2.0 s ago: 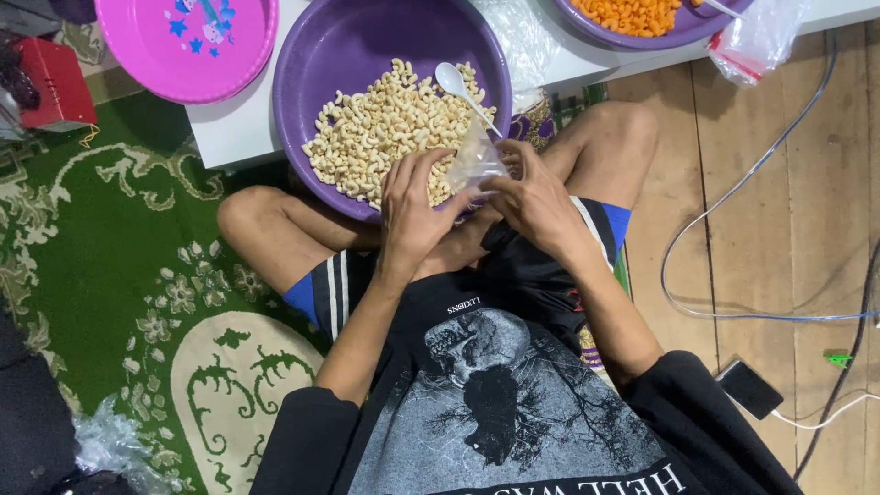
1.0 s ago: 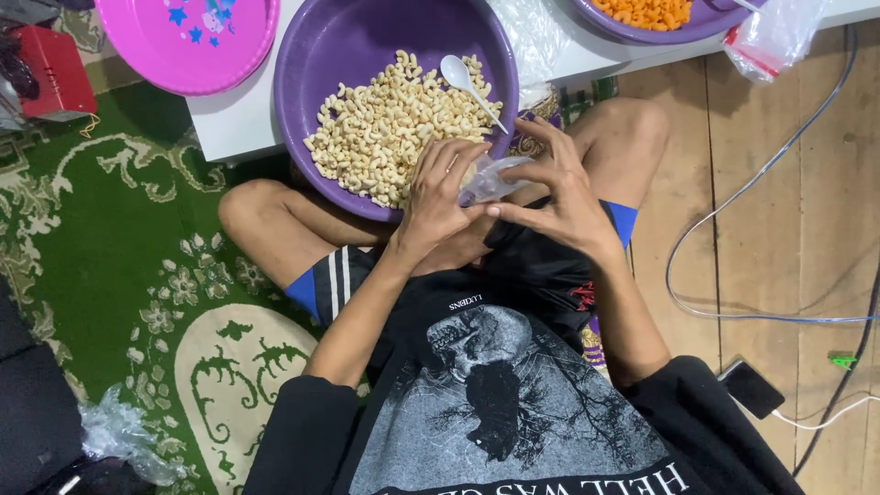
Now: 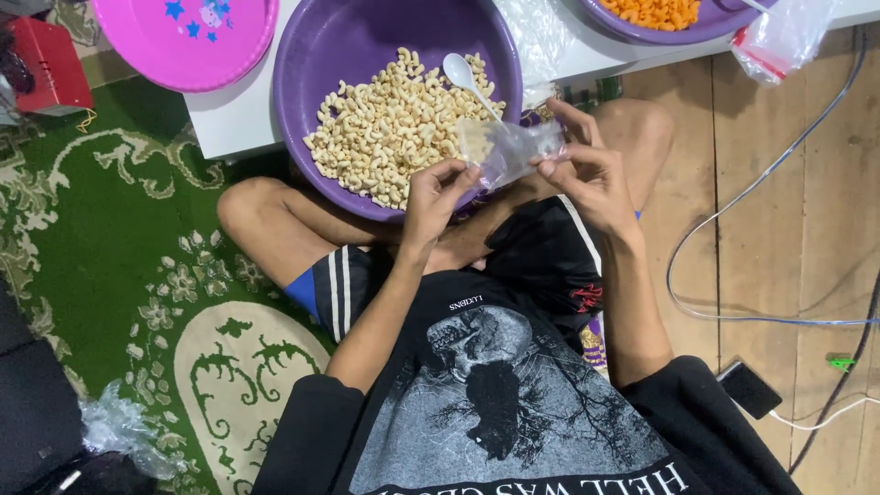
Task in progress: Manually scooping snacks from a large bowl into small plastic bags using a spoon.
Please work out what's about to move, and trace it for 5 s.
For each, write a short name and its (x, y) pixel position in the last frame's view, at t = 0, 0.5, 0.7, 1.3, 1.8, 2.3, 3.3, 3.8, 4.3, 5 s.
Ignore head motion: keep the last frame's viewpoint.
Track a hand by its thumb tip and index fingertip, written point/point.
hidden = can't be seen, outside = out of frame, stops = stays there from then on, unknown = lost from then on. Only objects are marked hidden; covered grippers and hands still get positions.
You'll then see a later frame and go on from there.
empty clear plastic bag: (506, 150) (507, 147) (505, 145) (518, 117) (546, 41) hidden hidden hidden hidden hidden
left hand: (480, 171)/(478, 178) (474, 172)/(473, 173) (468, 167)/(471, 170) (467, 129)/(469, 126) (466, 94)/(484, 94) (441, 94)/(458, 95) (435, 99)/(435, 90) (411, 77)/(416, 73) outside outside
right hand: (536, 167)/(532, 158) (537, 163)/(537, 156) (538, 168)/(538, 150) (554, 144)/(556, 132) (572, 81)/(575, 77) (597, 92)/(597, 91) (556, 94)/(553, 86) (520, 64)/(506, 64) outside outside

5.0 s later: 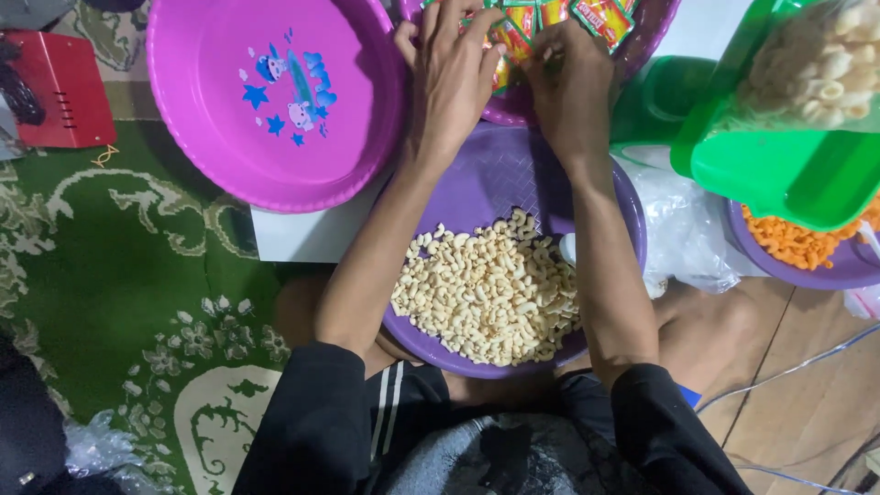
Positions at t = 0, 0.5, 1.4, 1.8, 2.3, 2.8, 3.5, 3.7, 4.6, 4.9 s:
green and orange seasoning sachet: (547, 58) (534, 135) (594, 329) (741, 355) outside outside (685, 455) (631, 447) (617, 472) (619, 468)
clear bag filled with pale snacks: (811, 69) (811, 69) (811, 69) (811, 69) (811, 69) (831, 114) (593, 456) (570, 452) (542, 419) (542, 437)
left hand: (503, 45)/(496, 13) (502, 147)/(501, 132) (544, 351)/(554, 341) (609, 321)/(599, 283) (761, 178)/(755, 45) (823, 184)/(846, 86) (584, 488)/(599, 440) outside/(581, 462) (539, 441)/(549, 411) (535, 448)/(551, 422)
right hand: (529, 65)/(538, 45) (571, 137)/(572, 118) (630, 324)/(622, 309) (788, 337)/(759, 314) outside outside (666, 456)/(671, 423) (586, 473)/(613, 408) (580, 480)/(587, 452) (584, 470)/(585, 465)

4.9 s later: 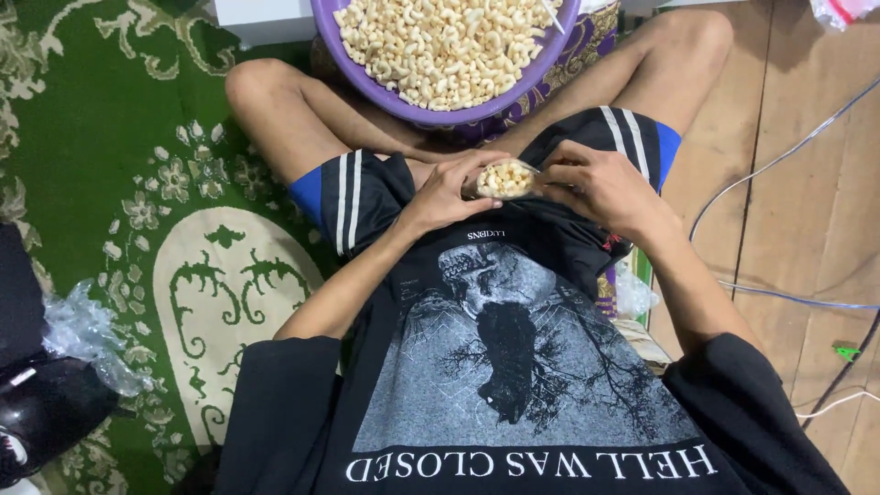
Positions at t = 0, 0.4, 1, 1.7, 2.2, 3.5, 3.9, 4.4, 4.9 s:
green and orange seasoning sachet: (576, 168) (576, 158) (577, 144) (519, 173) (507, 179) stops
left hand: (501, 207)/(509, 157) (501, 194)/(505, 178) (490, 185)/(486, 183) (495, 179)/(481, 177) stops
right hand: (544, 191)/(546, 187) (546, 193)/(550, 193) (584, 136)/(583, 129) (531, 169)/(532, 159) (526, 173)/(527, 168) (526, 186)/(526, 176) stops

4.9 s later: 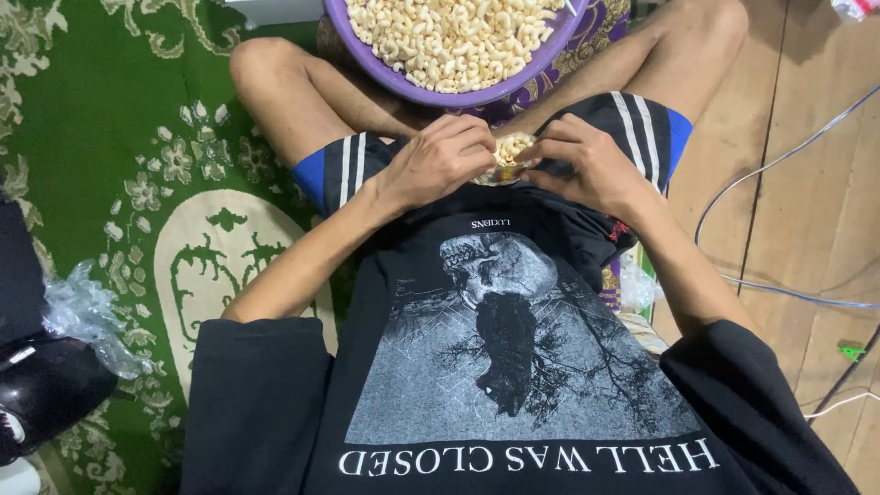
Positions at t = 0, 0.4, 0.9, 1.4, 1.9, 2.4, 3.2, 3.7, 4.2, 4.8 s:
green and orange seasoning sachet: (506, 173) hidden hidden hidden (475, 151) (469, 134) (465, 136) (471, 127) (425, 85) hidden
clear bag filled with pale snacks: (509, 157) (510, 161) (506, 161) (493, 165) (465, 136) (462, 115) (451, 117) (459, 101) (404, 58) outside
left hand: (496, 162)/(485, 161) (495, 166)/(486, 166) (491, 169)/(483, 168) (480, 166)/(474, 162) (486, 175)/(442, 89) (479, 157)/(459, 101) (454, 154)/(442, 101) (460, 140)/(450, 83) (417, 98)/(393, 50) outside
right hand: (529, 177)/(525, 164) (534, 178)/(531, 171) (536, 177)/(536, 173) (539, 160)/(536, 151) (510, 138)/(506, 136) (492, 149)/(486, 73) (484, 148)/(474, 97) (489, 142)/(479, 101) (444, 106)/(434, 42) outside

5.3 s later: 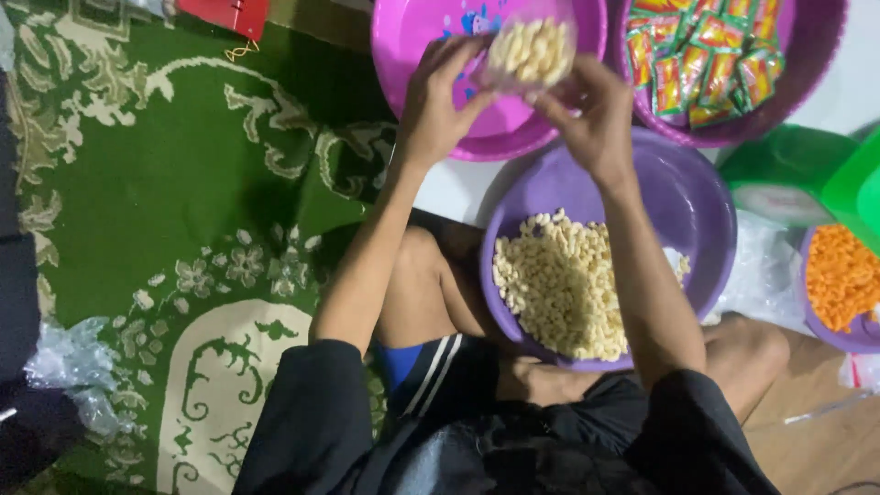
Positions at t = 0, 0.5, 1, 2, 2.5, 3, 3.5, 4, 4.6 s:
clear bag filled with pale snacks: (529, 55) (522, 23) outside outside outside outside hidden hidden hidden
left hand: (496, 94)/(488, 42) (493, 28)/(483, 8) (493, 22)/outside (492, 35)/outside (505, 118)/(501, 73) (578, 313)/(574, 242) (594, 436)/(602, 354) (560, 347)/(537, 288) (459, 268)/(444, 237)
right hand: (529, 101)/(543, 72) (529, 19)/(553, 32) (528, 18)/outside (520, 38)/outside (517, 136)/(532, 83) (574, 302)/(541, 253) (583, 387)/(568, 329) (626, 388)/(595, 352) (664, 311)/(662, 309)

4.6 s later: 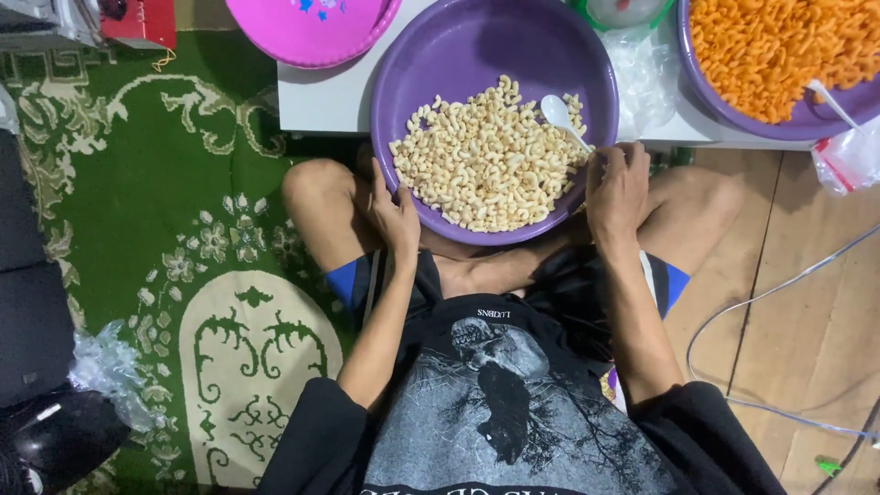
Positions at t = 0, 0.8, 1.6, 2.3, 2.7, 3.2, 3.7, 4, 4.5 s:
white plastic spoon: (565, 122) (564, 132) (561, 115) (514, 144) (514, 147) (521, 141) (557, 128) (539, 145) (531, 63)
left hand: (401, 188)/(375, 160) (392, 163)/(369, 132) (397, 161)/(367, 134) (419, 188)/(385, 155) (451, 224)/(385, 163) (452, 231)/(392, 164) (451, 225)/(392, 160) (440, 204)/(383, 156) (407, 137)/(366, 104)
right hand: (598, 160)/(595, 159) (599, 163)/(594, 156) (598, 151)/(596, 137) (547, 172)/(538, 161) (556, 181)/(545, 170) (561, 177)/(555, 165) (594, 179)/(587, 167) (584, 172)/(574, 165) (583, 95)/(574, 81)

